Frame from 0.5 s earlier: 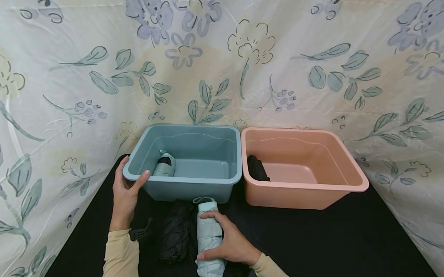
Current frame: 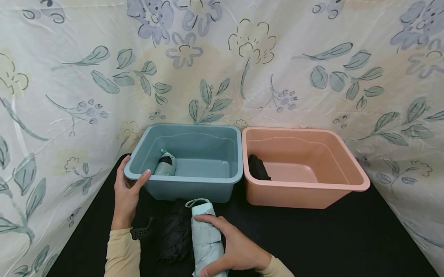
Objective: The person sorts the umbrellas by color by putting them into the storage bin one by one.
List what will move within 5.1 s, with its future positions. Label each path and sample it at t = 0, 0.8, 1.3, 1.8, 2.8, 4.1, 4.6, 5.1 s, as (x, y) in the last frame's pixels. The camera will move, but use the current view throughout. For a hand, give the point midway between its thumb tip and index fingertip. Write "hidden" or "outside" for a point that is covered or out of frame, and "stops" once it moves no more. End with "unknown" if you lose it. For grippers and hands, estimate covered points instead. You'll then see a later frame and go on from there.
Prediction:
light blue folded umbrella: (208, 245) (200, 206) (190, 171) (183, 155) (171, 153) (171, 158) (172, 159) (177, 167)
right hand: (202, 241) (191, 198) (182, 161) (177, 144) (167, 144) (167, 151) stops

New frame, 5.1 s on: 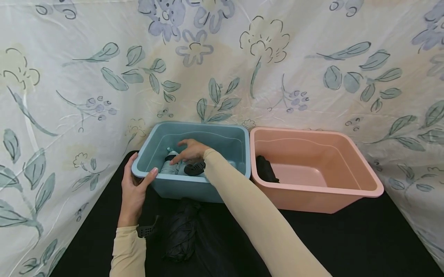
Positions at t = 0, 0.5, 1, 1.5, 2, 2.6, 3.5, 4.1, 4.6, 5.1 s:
right hand: (174, 153) (174, 151) (174, 146) (178, 148) (180, 157) (189, 184) (194, 215) (180, 217) (171, 221) (168, 227)

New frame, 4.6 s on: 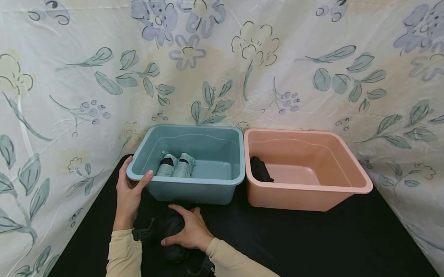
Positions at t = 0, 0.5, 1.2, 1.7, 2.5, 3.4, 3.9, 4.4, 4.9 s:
black folded umbrella: (175, 233) (174, 234) (177, 235) (187, 236) (206, 239) (233, 228) (249, 208) (261, 198) (274, 176)
right hand: (165, 224) (162, 230) (167, 229) (177, 226) (195, 230) (226, 211) (244, 196) (254, 187) (270, 167)

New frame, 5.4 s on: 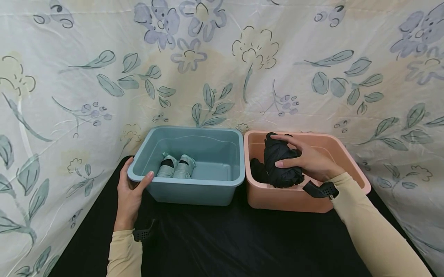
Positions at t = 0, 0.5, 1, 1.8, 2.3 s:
black folded umbrella: (282, 160) (282, 158) (281, 163) (278, 171) (278, 171)
right hand: (277, 150) (276, 149) (274, 156) (277, 161) (277, 156)

